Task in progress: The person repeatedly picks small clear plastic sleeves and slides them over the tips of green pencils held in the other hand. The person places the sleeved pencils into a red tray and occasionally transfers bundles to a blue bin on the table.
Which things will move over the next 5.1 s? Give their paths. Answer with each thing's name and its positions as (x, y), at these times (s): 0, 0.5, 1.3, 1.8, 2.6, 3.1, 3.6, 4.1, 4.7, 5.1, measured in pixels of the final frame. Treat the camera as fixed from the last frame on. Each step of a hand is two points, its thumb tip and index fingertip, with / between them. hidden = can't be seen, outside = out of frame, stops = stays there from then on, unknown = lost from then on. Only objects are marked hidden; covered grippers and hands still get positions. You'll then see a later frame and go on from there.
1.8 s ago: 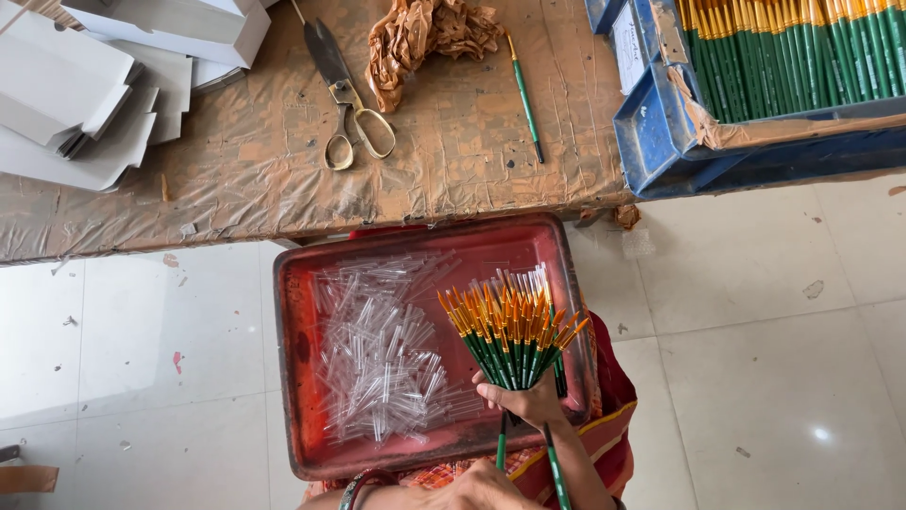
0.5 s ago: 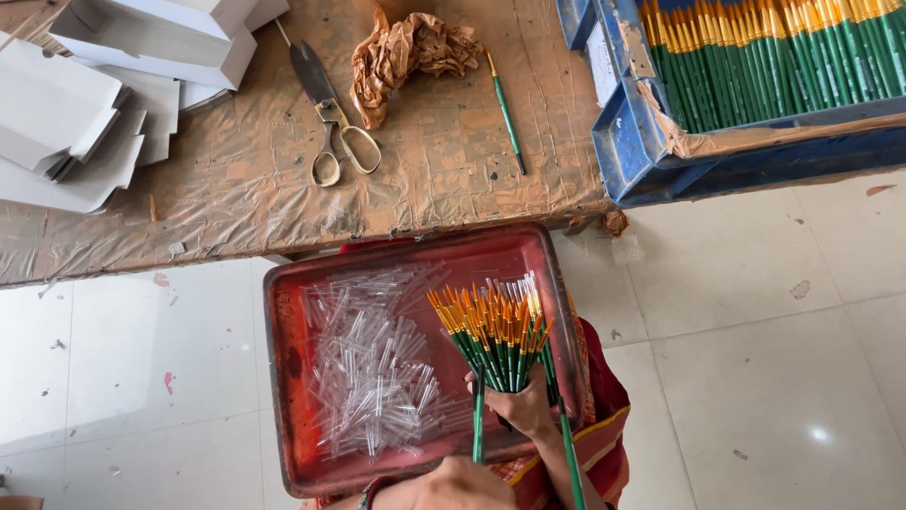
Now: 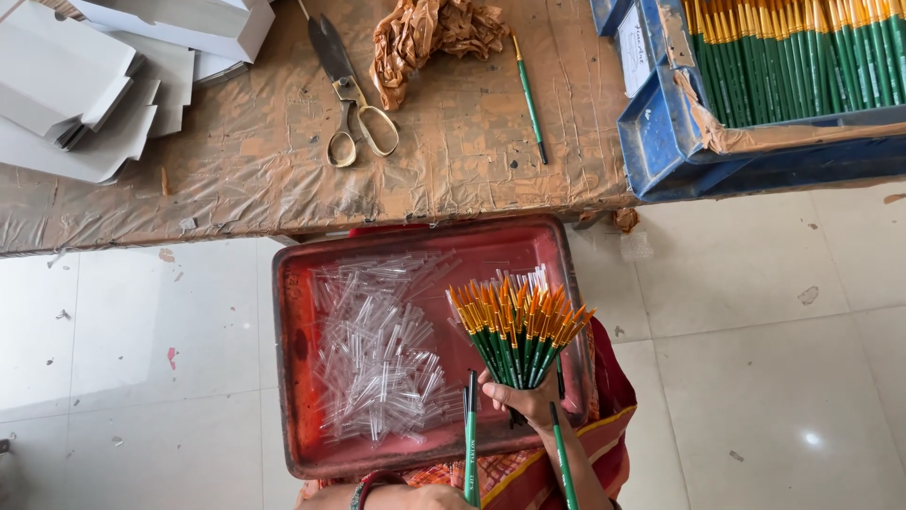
large bundle of green paintbrushes: (520, 347) (526, 343) (543, 347) (538, 346) (510, 304) (494, 297) (503, 296) (565, 327) (483, 339) (562, 338)
small bunch of green paintbrushes: hidden hidden (458, 316) (421, 299) hidden hidden hidden (434, 308) hidden hidden
right hand: (488, 384)/(490, 363) (497, 386)/(499, 357) (507, 383)/(514, 354) (502, 386)/(508, 356) (484, 340)/(486, 317) (466, 348)/(465, 322) (474, 333)/(481, 307) (517, 345)/(524, 337) (472, 380)/(473, 366) (505, 350)/(510, 338)

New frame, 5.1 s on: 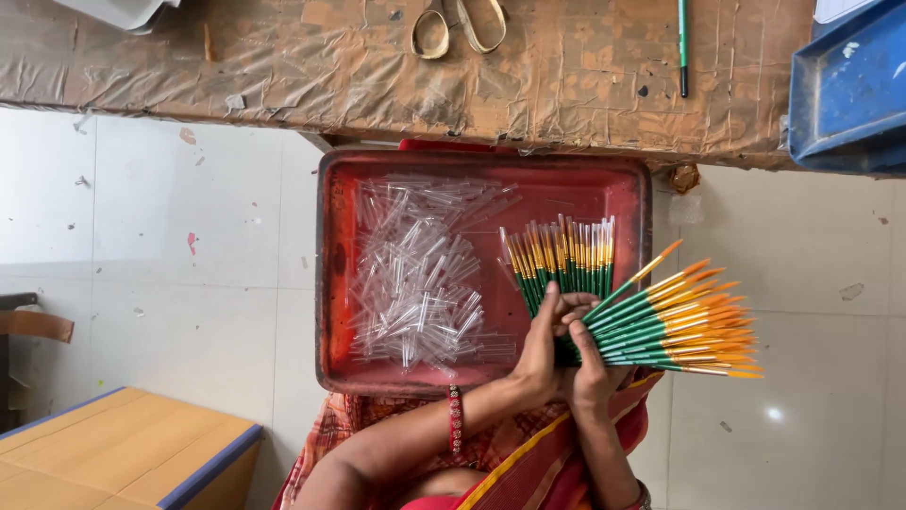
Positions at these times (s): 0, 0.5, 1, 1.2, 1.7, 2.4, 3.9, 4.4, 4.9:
large bundle of green paintbrushes: (654, 326) (666, 332) (669, 332) (669, 335) (643, 319) (653, 352) (654, 366) (609, 315) (664, 316)
clear plastic sleeve: hidden hidden hidden hidden (500, 228) (566, 209) hidden hidden hidden
left hand: (547, 289)/(588, 298) (500, 279)/(500, 240) (489, 252)/(500, 251) (497, 257)/(503, 256) (511, 259)/(511, 253) (569, 221)/(586, 217) (566, 221)/(589, 226) (555, 236)/(545, 236) (506, 216)/(512, 206)
right hand: (580, 323)/(586, 309) (602, 314)/(612, 312) (605, 318)/(623, 309) (601, 323)/(619, 309) (583, 318)/(592, 308) (583, 342)/(595, 328) (590, 350)/(604, 335) (591, 314)/(605, 314) (609, 314)/(620, 312)

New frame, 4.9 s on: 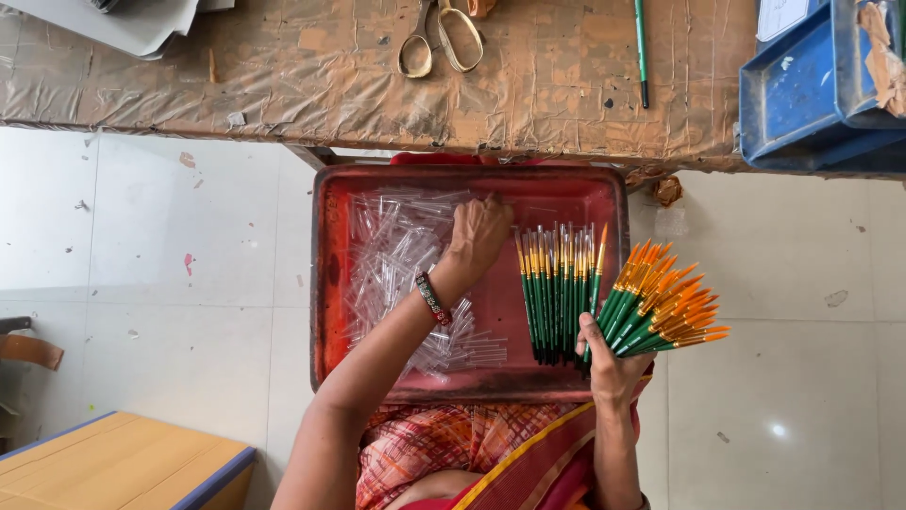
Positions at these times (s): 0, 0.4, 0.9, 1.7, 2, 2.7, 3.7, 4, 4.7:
large bundle of green paintbrushes: (641, 313) (641, 323) (624, 327) (630, 346) (617, 327) (625, 298) (623, 308) (593, 300) (631, 302)
clear plastic sleeve: hidden hidden hidden (548, 220) (569, 256) hidden hidden hidden hidden
left hand: (488, 225)/(493, 216) (548, 226)/(556, 218) (559, 251)/(558, 249) (543, 219)/(564, 227) (564, 257)/(559, 266) (539, 210)/(526, 201) (562, 245)/(550, 241) (483, 221)/(485, 219) (497, 221)/(491, 219)
right hand: (589, 314)/(600, 311) (574, 328)/(587, 307) (565, 329)/(580, 311) (572, 341)/(586, 326) (568, 325)/(584, 314) (573, 309)/(579, 301) (568, 314)/(576, 307) (548, 323)/(551, 316) (576, 310)/(584, 298)

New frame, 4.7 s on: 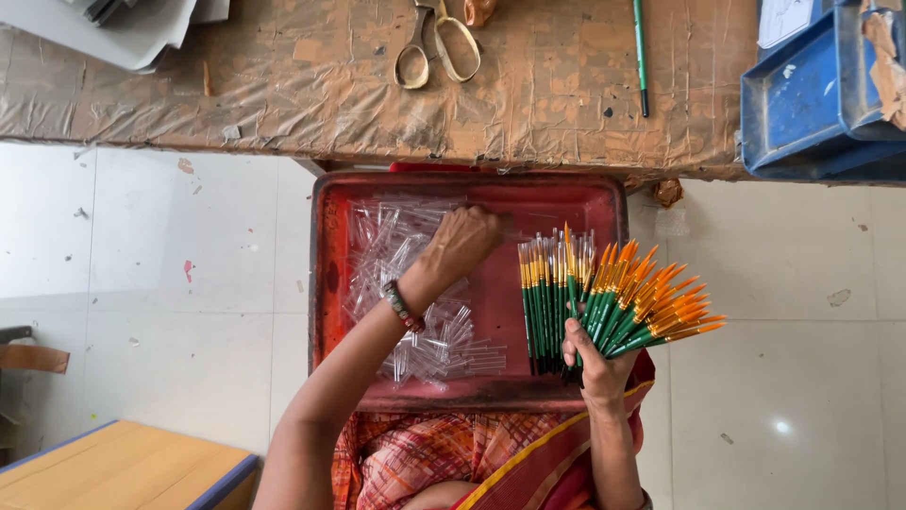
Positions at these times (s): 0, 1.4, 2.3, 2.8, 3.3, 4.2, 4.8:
large bundle of green paintbrushes: (628, 312) (635, 319) (624, 318) (623, 338) (573, 320) (629, 317) (625, 334)
left hand: (493, 233)/(487, 230) (546, 263)/(551, 259) (542, 276)/(534, 257) (535, 239)/(555, 243) (504, 257)/(495, 252) (464, 256)/(467, 260) (524, 241)/(540, 240)
right hand: (573, 321)/(581, 308) (581, 323)/(592, 315) (575, 321)/(577, 322) (563, 345)/(576, 330) (554, 322)/(565, 326) (575, 326)/(578, 316) (559, 343)/(569, 328)

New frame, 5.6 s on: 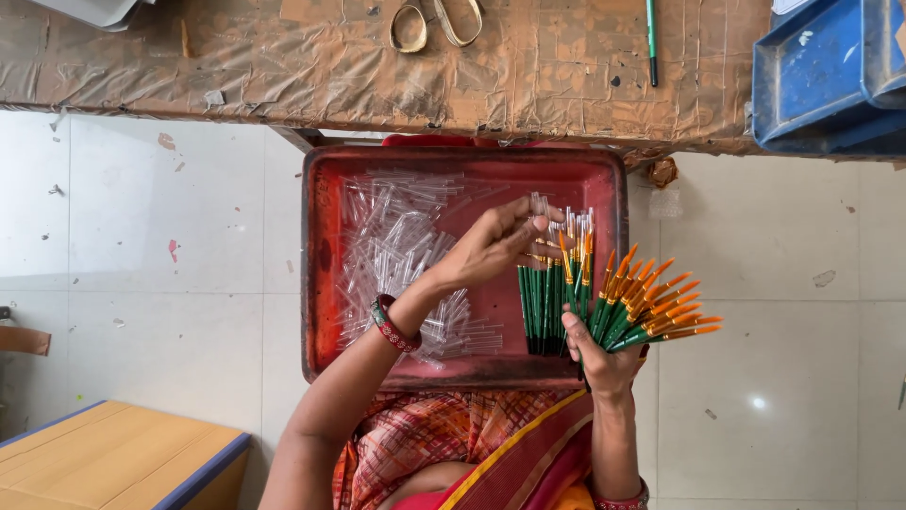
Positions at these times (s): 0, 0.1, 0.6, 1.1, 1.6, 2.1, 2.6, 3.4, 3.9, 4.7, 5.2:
large bundle of green paintbrushes: (633, 315) (633, 322) (582, 300) (630, 305) (609, 307) (619, 296) (611, 319) (587, 304) (566, 296) (617, 317) (580, 303)
left hand: (539, 222)/(558, 222) (536, 213)/(556, 214) (544, 248)/(550, 240) (542, 238)/(556, 231) (553, 251)/(561, 249) (541, 254)/(542, 239) (537, 213)/(556, 216) (535, 225)/(527, 224) (473, 196)/(470, 199) (530, 216)/(549, 213) (547, 253)/(541, 250)
right hand: (573, 313)/(582, 308) (571, 322)/(577, 314) (563, 307)/(573, 313) (575, 312)/(578, 302) (559, 315)/(565, 305) (580, 302)/(582, 291) (560, 323)/(563, 319) (552, 298)/(559, 303) (533, 314)/(527, 313) (558, 321)/(564, 312) (559, 304)/(569, 300)

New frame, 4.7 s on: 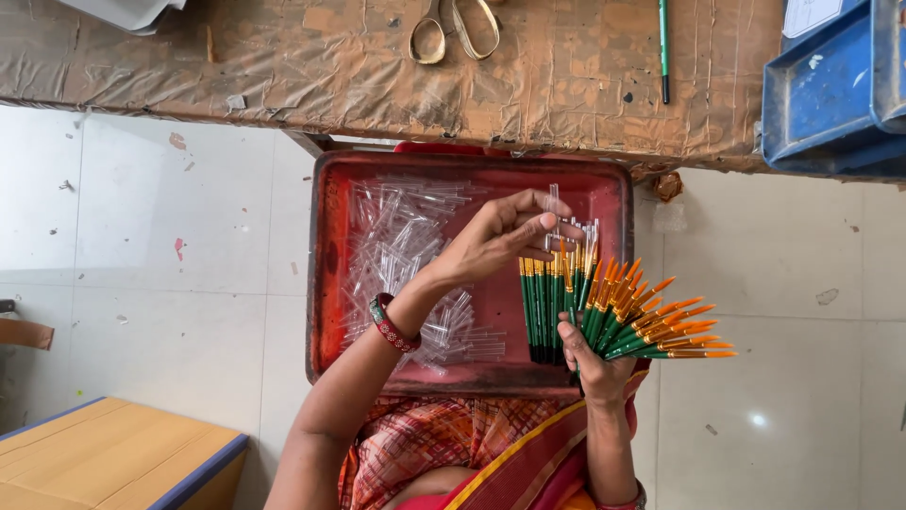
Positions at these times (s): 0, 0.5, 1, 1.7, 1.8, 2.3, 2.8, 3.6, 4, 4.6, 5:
large bundle of green paintbrushes: (628, 323) (592, 308) (630, 314) (569, 291) (572, 291) (626, 307) (622, 312) (527, 279) (598, 271) (625, 326) (598, 318)
left hand: (547, 218)/(565, 216) (561, 256)/(554, 254) (558, 233)/(575, 232) (501, 225)/(497, 221) (469, 221)/(469, 214) (557, 241)/(562, 225) (563, 255)/(557, 255) (462, 257)/(459, 261) (461, 250)/(462, 257) (530, 207)/(549, 208) (544, 243)/(547, 240)
right hand: (569, 325)/(575, 317) (570, 307)/(580, 304) (576, 319)/(580, 311) (571, 300)/(581, 312) (566, 298)/(581, 310) (572, 312)/(572, 304) (564, 313)/(571, 306) (520, 302)/(523, 290) (560, 281)/(551, 284) (560, 327)/(569, 319) (559, 309)/(565, 309)

